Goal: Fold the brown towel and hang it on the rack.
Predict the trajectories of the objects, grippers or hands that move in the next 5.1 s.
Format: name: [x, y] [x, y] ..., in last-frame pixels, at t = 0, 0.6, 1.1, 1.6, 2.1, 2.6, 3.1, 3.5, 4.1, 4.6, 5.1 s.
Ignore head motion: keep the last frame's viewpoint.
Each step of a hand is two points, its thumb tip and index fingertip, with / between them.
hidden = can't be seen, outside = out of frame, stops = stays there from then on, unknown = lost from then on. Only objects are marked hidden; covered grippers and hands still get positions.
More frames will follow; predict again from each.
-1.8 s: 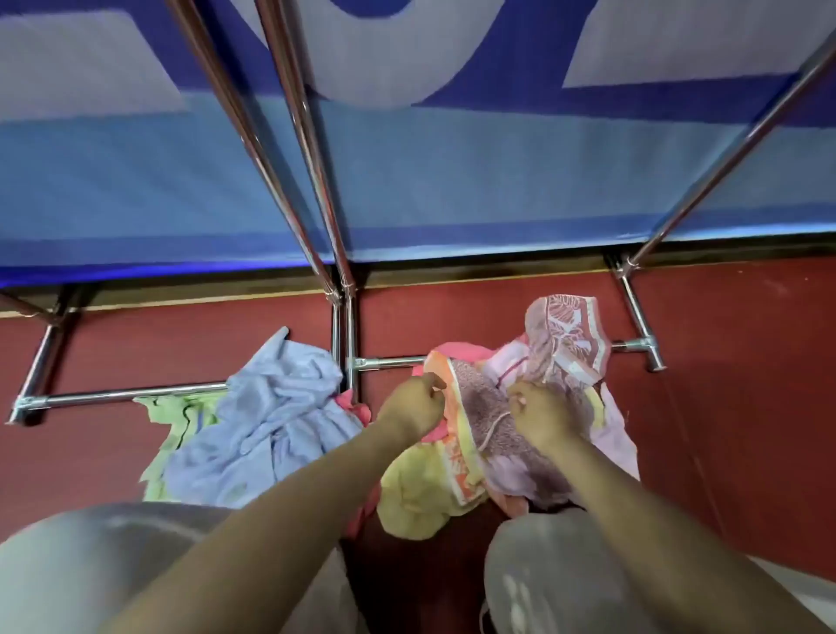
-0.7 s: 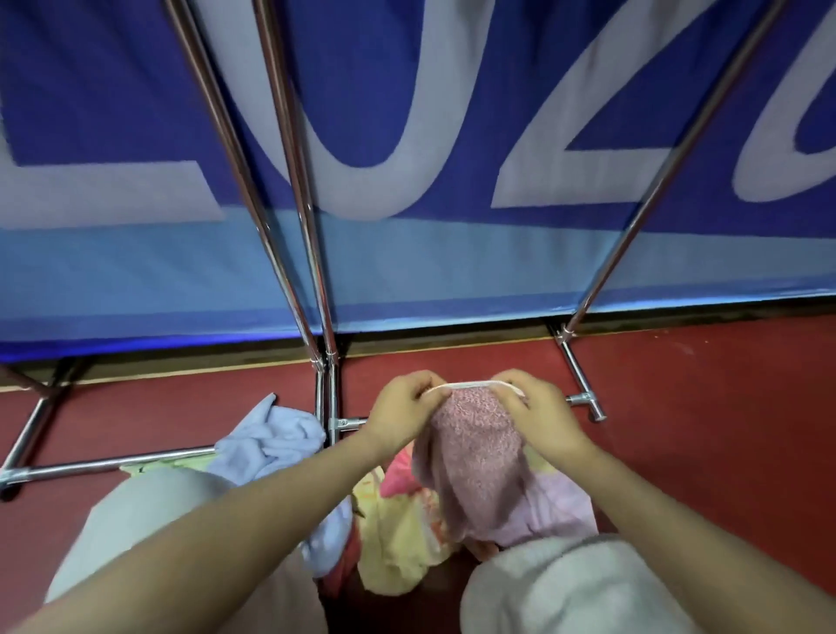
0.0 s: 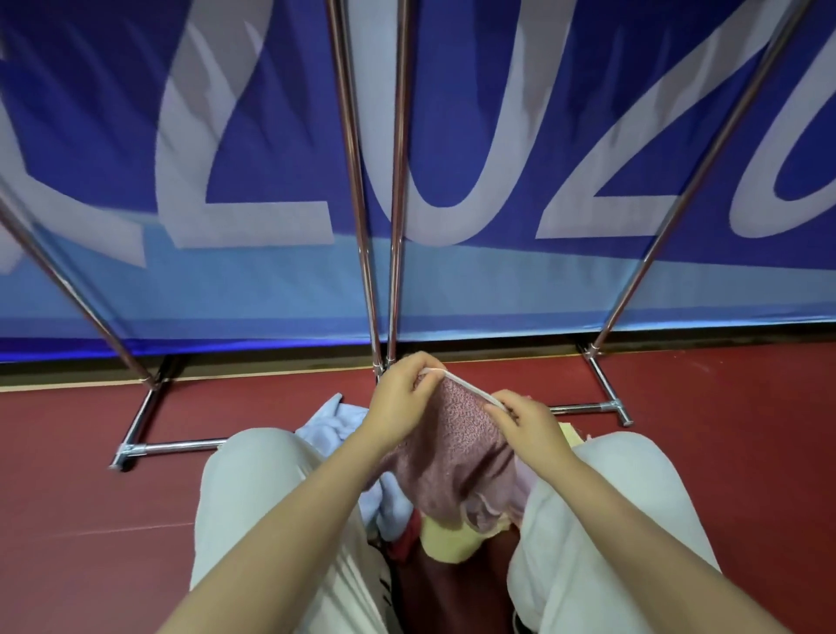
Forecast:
pinkish-brown patterned towel: [451, 444] [456, 452] [496, 474] [510, 474] [498, 490] [485, 471] [447, 464] [478, 451] [479, 491] [517, 468] [502, 487]
left hand: [437, 370]/[445, 375] [376, 350]/[383, 351] [453, 386]/[434, 404] [487, 416]/[493, 397] [472, 418]/[484, 426] [416, 387]/[427, 392] [348, 383]/[358, 377] [403, 393]/[415, 395] [464, 398]/[473, 406] [485, 454]/[478, 458] [440, 402]/[449, 402]
right hand: [486, 407]/[484, 408] [476, 430]/[481, 433] [517, 426]/[517, 429] [514, 418]/[506, 420] [509, 440]/[507, 440] [523, 447]/[514, 451] [536, 445]/[531, 443] [601, 410]/[581, 415] [484, 427]/[485, 434] [599, 407]/[595, 417] [591, 417]/[585, 417]

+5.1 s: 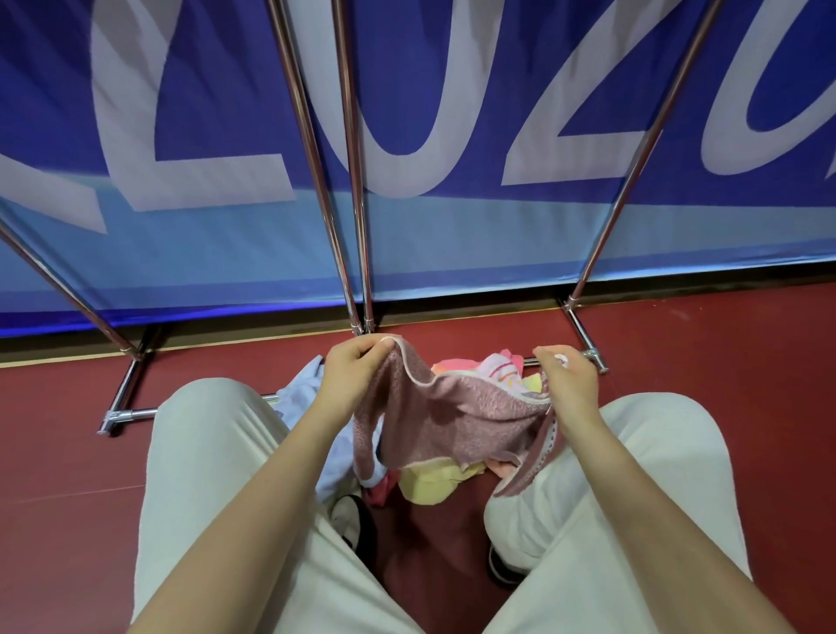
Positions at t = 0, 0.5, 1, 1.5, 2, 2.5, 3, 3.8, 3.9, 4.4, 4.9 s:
pinkish-brown patterned towel: [451, 418] [429, 424] [446, 401] [427, 390] [425, 408] [437, 403] [445, 401] [440, 413] [443, 414] [451, 416] [426, 401]
left hand: [388, 340]/[398, 340] [424, 346]/[431, 357] [409, 375]/[398, 386] [343, 338]/[353, 342] [363, 343]/[367, 345] [419, 324]/[433, 322] [432, 329]/[446, 329] [421, 330]/[432, 319] [432, 333]/[443, 320] [451, 336]/[459, 331] [404, 321]/[422, 315]
right hand: [539, 350]/[534, 350] [430, 366]/[435, 376] [493, 337]/[494, 362] [501, 343]/[492, 344] [503, 347]/[489, 342] [452, 328]/[443, 321] [444, 332]/[442, 331] [440, 335]/[436, 333] [444, 332]/[440, 331] [460, 326]/[457, 329] [432, 348]/[434, 346]

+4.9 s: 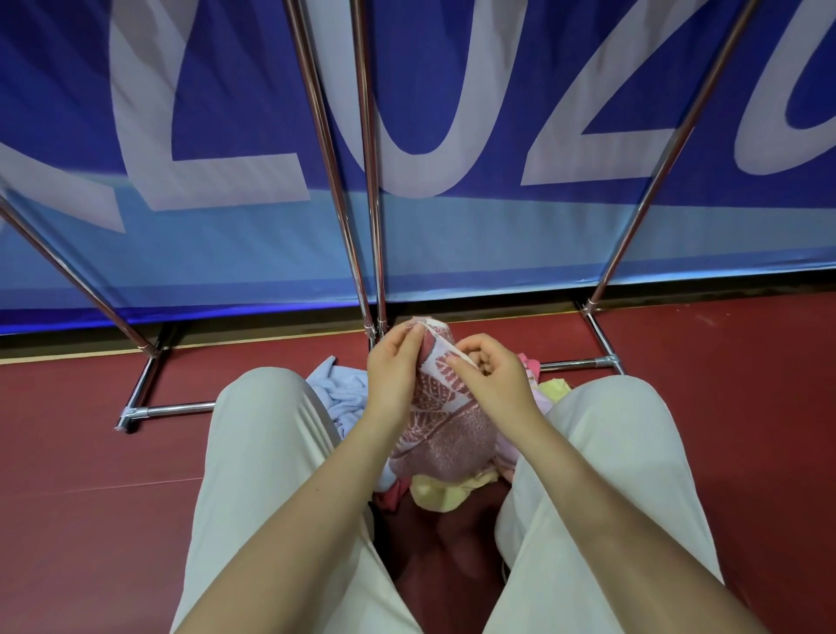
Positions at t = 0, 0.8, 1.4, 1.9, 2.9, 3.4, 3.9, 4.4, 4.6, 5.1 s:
pinkish-brown patterned towel: [441, 412] [398, 426] [407, 412] [403, 410] [444, 419] [435, 385] [438, 426] [434, 387] [435, 386] [451, 420]
left hand: [419, 327]/[439, 322] [295, 329]/[308, 321] [323, 330]/[338, 326] [296, 327]/[314, 330] [321, 350]/[322, 358] [301, 334]/[315, 334] [327, 356]/[343, 352] [386, 338]/[404, 336] [396, 335]/[415, 335] [411, 341]/[428, 336]
right hand: [449, 357]/[451, 355] [466, 407]/[479, 386] [509, 395]/[514, 400] [508, 391]/[516, 392] [558, 337]/[556, 357] [555, 342]/[551, 359] [542, 353]/[538, 379] [465, 342]/[472, 359] [448, 331]/[447, 342] [449, 345]/[434, 339]

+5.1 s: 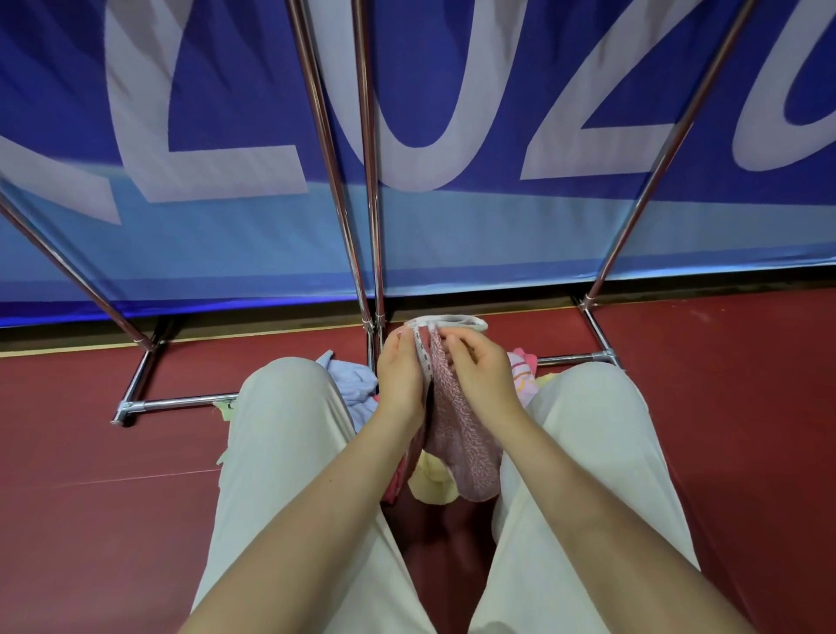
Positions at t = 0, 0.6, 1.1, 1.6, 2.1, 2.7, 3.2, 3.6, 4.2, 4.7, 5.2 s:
pinkish-brown patterned towel: [451, 412] [456, 418] [452, 412] [462, 423] [461, 429] [462, 429] [439, 411] [454, 417] [449, 381] [465, 388] [471, 390]
left hand: [411, 334]/[428, 329] [421, 345]/[442, 343] [411, 345]/[432, 340] [449, 347]/[467, 343] [443, 356]/[457, 352] [441, 348]/[460, 347] [433, 327]/[435, 341] [411, 334]/[420, 341] [405, 317]/[415, 324] [429, 325]/[430, 307] [425, 327]/[427, 321]
right hand: [449, 337]/[434, 332] [440, 342]/[437, 334] [444, 339]/[449, 344] [453, 337]/[457, 345] [460, 344]/[444, 338] [467, 338]/[461, 342] [463, 359]/[465, 365] [478, 339]/[479, 344] [484, 339]/[491, 345] [501, 328]/[517, 334] [513, 326]/[530, 331]

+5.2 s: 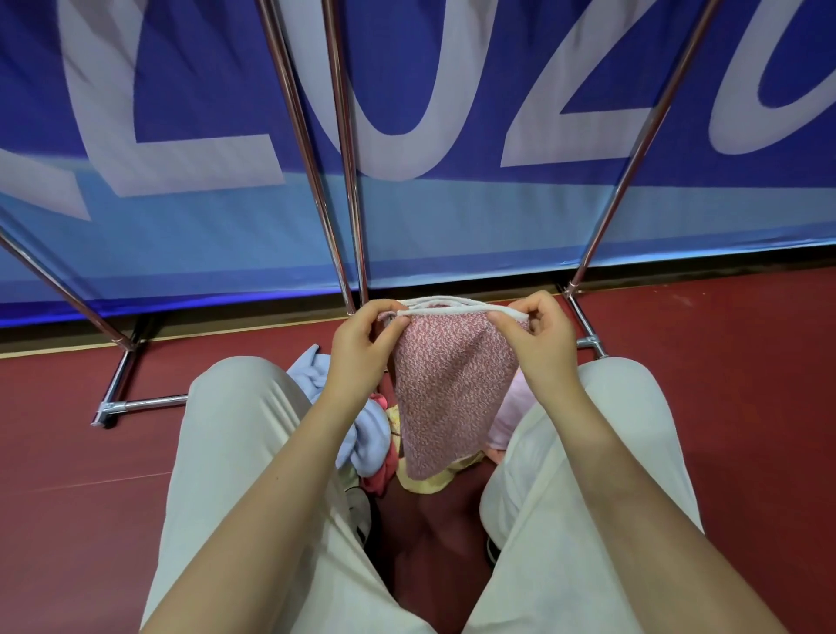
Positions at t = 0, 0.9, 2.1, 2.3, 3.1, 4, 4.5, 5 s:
pinkish-brown patterned towel: [451, 379] [433, 389] [456, 363] [459, 362] [442, 360] [439, 379] [400, 337] [381, 347]
left hand: [403, 317]/[405, 311] [404, 321]/[394, 331] [419, 317]/[413, 307] [419, 314]/[429, 313] [412, 300]/[428, 292] [402, 295]/[425, 299] [361, 281]/[378, 273] [323, 278]/[339, 268]
right hand: [490, 313]/[508, 318] [469, 352]/[481, 352] [484, 309]/[492, 316] [486, 299]/[494, 309] [445, 300]/[451, 312] [434, 304]/[439, 324] [416, 332]/[414, 321] [404, 424]/[409, 401]

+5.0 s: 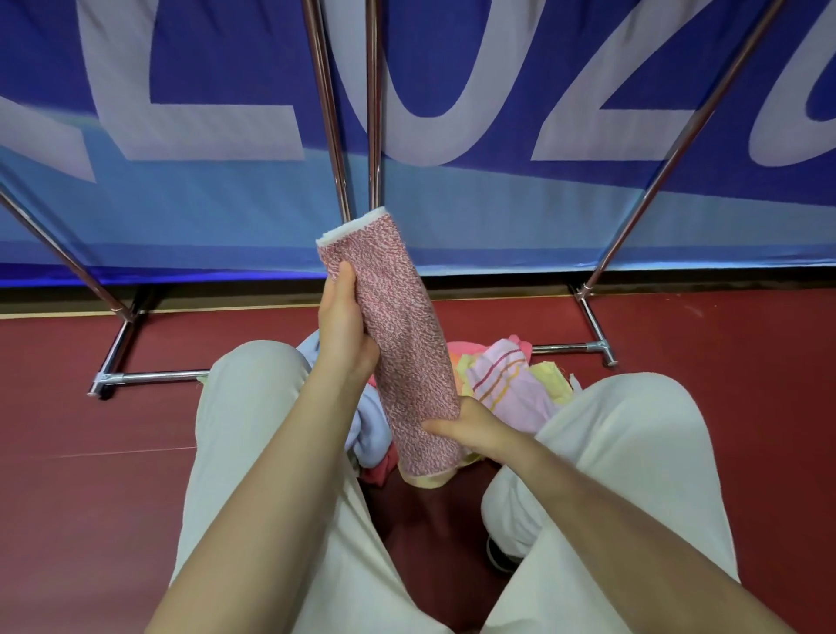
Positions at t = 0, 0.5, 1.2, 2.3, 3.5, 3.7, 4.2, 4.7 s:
pinkish-brown patterned towel: [402, 342] [400, 305] [352, 91] outside outside outside outside outside
left hand: [350, 267]/[366, 256] [355, 228]/[373, 220] outside outside outside outside outside outside
right hand: [420, 423]/[424, 399] [419, 326]/[418, 305] [355, 38]/[359, 74] outside outside outside outside outside

